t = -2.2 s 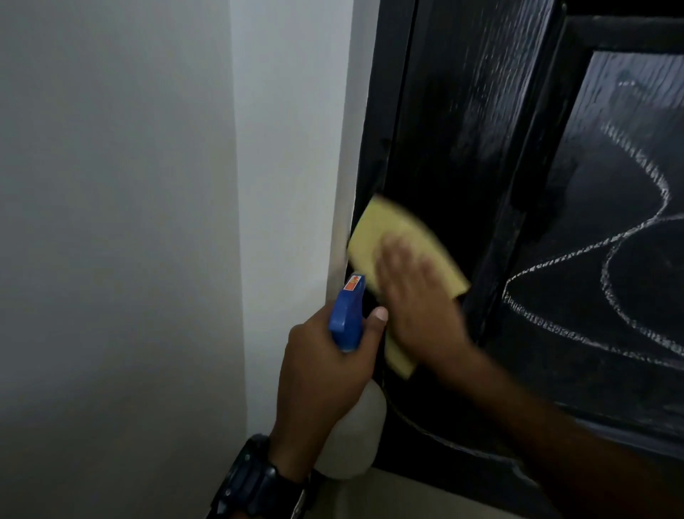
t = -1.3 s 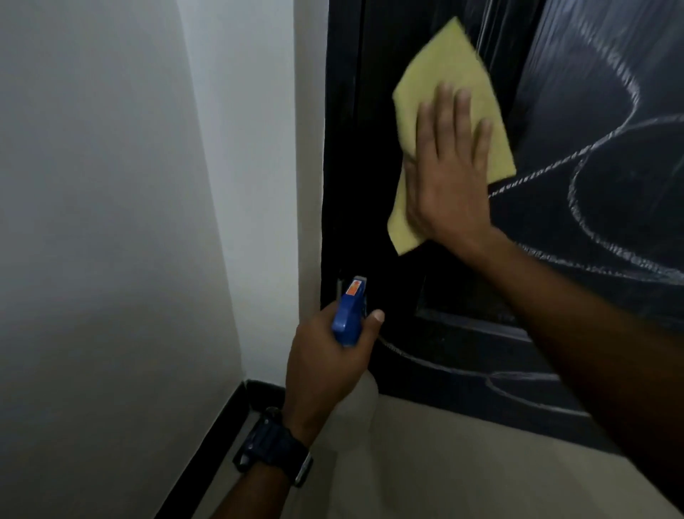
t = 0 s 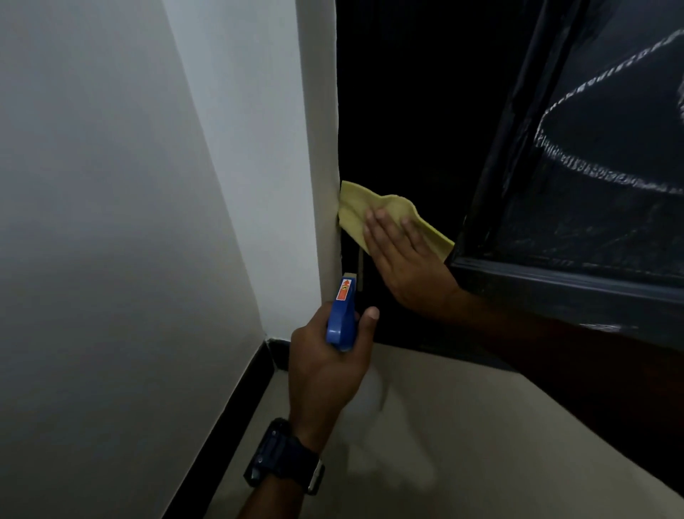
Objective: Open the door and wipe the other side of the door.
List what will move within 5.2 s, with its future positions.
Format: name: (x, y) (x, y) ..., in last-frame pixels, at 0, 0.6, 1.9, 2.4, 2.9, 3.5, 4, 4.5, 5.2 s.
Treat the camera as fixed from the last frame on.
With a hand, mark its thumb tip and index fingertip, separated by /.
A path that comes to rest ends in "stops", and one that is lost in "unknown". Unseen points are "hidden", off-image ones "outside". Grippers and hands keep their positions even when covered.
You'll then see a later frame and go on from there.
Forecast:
spray bottle with blue nozzle: (346, 356) (355, 378) (523, 508) (428, 422) (373, 397) (374, 395) (375, 408) (495, 439) (547, 464)
yellow cleaning cloth: (391, 224) (429, 266) outside (568, 298) (391, 291) (492, 335) (512, 330) (649, 364) (623, 374)
left hand: (374, 308)/(358, 326) (393, 321)/(368, 335) (642, 421)/(528, 449) (450, 388)/(429, 409) (395, 368)/(376, 384) (398, 367)/(385, 372) (402, 377)/(390, 384) (526, 410)/(513, 419) (571, 431)/(560, 424)
right hand: (381, 257)/(376, 217) (438, 302)/(412, 279) outside (634, 309)/(560, 270) (401, 320)/(387, 298) (501, 359)/(468, 333) (521, 357)/(487, 329) (646, 395)/(609, 357) (586, 419)/(584, 372)

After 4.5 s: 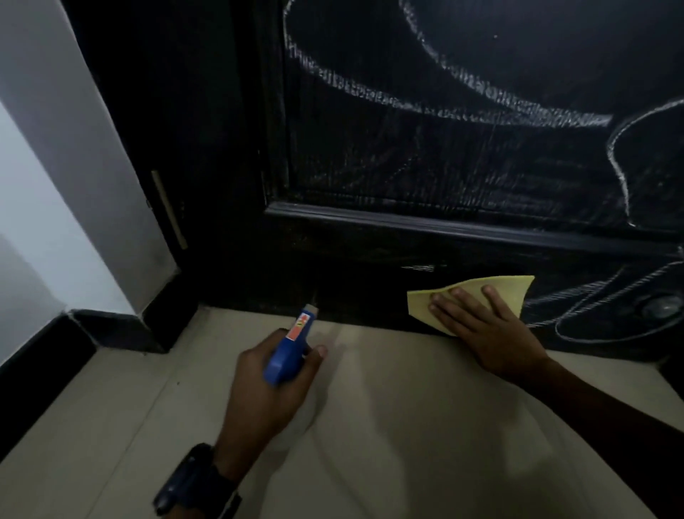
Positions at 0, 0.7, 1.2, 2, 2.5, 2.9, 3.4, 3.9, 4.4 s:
spray bottle with blue nozzle: (284, 382) (333, 400) (333, 400) (339, 398) (345, 390) (345, 388) (339, 388) (427, 364) (500, 374)
yellow cleaning cloth: (468, 302) (448, 314) (448, 313) (366, 250) (292, 266) (436, 291) (438, 292) (537, 326) (617, 334)
left hand: (322, 350)/(306, 360) (365, 365)/(352, 359) (362, 362)/(351, 358) (363, 358)/(348, 356) (367, 349)/(354, 348) (367, 350)/(353, 350) (365, 354)/(360, 356) (449, 344)/(448, 347) (527, 354)/(518, 352)
right hand: (466, 332)/(438, 299) (414, 360)/(419, 316) (453, 290)/(453, 282) (372, 271)/(341, 244) (292, 286)/(258, 265) (449, 297)/(408, 284) (442, 308)/(412, 284) (538, 332)/(540, 303) (612, 334)/(596, 320)

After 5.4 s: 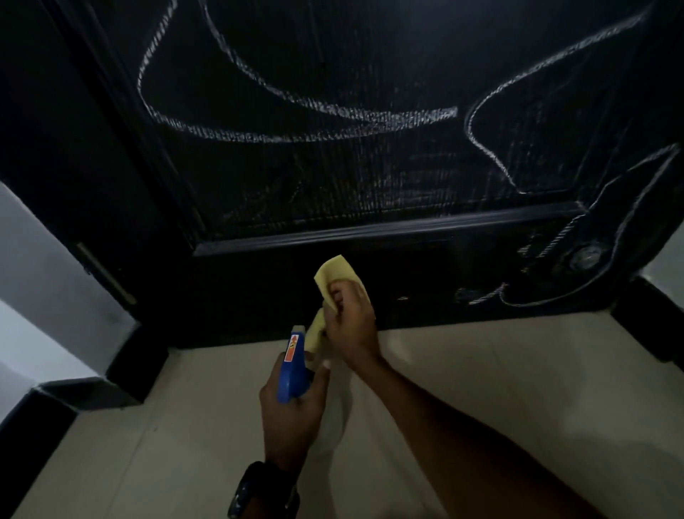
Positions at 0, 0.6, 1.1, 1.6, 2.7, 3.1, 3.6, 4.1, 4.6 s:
spray bottle with blue nozzle: (299, 396) (306, 392) (346, 369) (375, 359) (443, 349) (467, 345) (526, 340) stops
yellow cleaning cloth: (336, 291) (528, 272) (517, 307) (515, 262) (547, 280) (558, 286) (676, 169) (633, 189) (638, 230)
left hand: (326, 366)/(315, 358) (330, 362)/(318, 359) (368, 344)/(358, 339) (398, 332)/(391, 326) unknown
right hand: (327, 306)/(326, 291) (499, 277)/(508, 271) (540, 299)/(534, 300) (506, 244)/(507, 244) unknown

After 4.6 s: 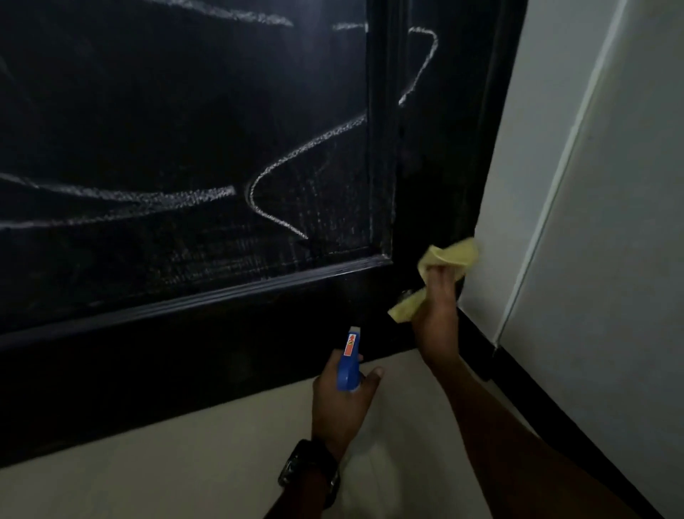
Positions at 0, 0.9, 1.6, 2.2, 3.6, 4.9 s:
spray bottle with blue nozzle: (351, 392) (352, 390) (325, 368) (240, 293) outside outside
yellow cleaning cloth: (438, 272) hidden (463, 223) (366, 233) (264, 188) outside
left hand: (382, 369)/(366, 360) (379, 367)/(363, 361) (353, 333)/(340, 344) (269, 218)/(250, 263) outside outside

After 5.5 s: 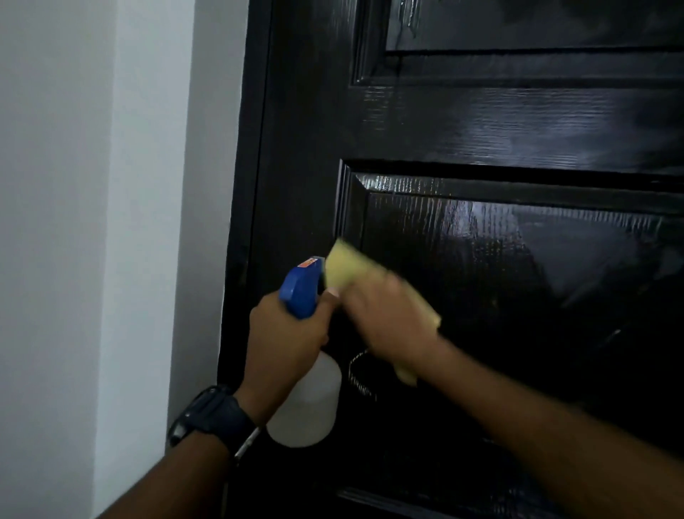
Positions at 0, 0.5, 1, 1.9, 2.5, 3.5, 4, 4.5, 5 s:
spray bottle with blue nozzle: (303, 353) (278, 405) (289, 424) (379, 460) (465, 474) outside outside outside outside
yellow cleaning cloth: (374, 293) (381, 242) (362, 423) (486, 437) outside outside outside outside outside
left hand: (332, 285)/(320, 311) (310, 336)/(298, 354) (322, 353)/(308, 370) (413, 377)/(418, 395) (499, 391)/(488, 404) outside outside outside outside
right hand: (358, 305)/(353, 297) (374, 244)/(372, 231) (352, 431)/(341, 378) (455, 444)/(444, 395) outside/(678, 437) outside outside outside outside

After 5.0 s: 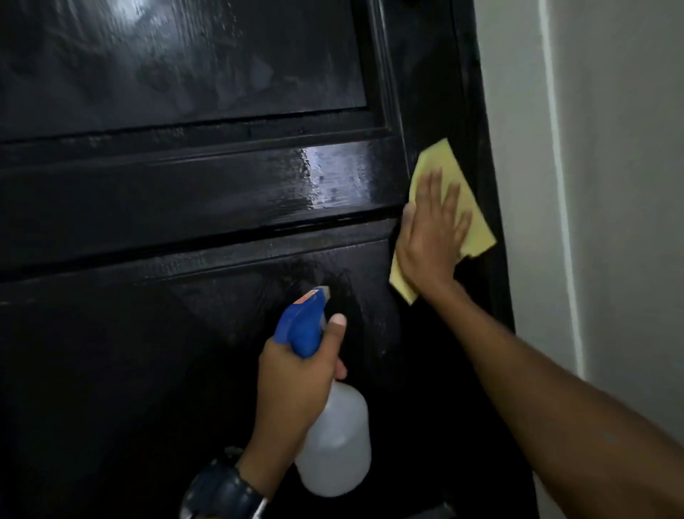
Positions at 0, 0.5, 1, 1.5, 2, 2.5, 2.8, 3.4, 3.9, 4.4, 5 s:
spray bottle with blue nozzle: (322, 391) (284, 397) (163, 383) (63, 387) (189, 326) (325, 291) (326, 277) (317, 247) (270, 236) (144, 291) (48, 327)
yellow cleaning cloth: (441, 216) (361, 299) (297, 351) (206, 312) (446, 251) (426, 158) (440, 268) (450, 130) (369, 105) (248, 241) (345, 186)
left hand: (336, 318)/(333, 324) (308, 337)/(298, 322) (195, 289)/(195, 320) (118, 299)/(95, 308) (247, 258)/(219, 242) (346, 216)/(336, 213) (345, 196)/(337, 247) (334, 157)/(332, 208) (300, 148)/(289, 180) (168, 191)/(169, 235) (60, 221)/(87, 257)
right hand: (413, 211)/(432, 180) (323, 309)/(324, 271) (288, 373)/(262, 331) (167, 357)/(148, 316) (474, 216)/(487, 178) (396, 163)/(405, 127) (411, 278)/(410, 242) (420, 130)/(431, 99) (334, 100)/(341, 68) (189, 276)/(175, 231) (316, 181)/(332, 145)

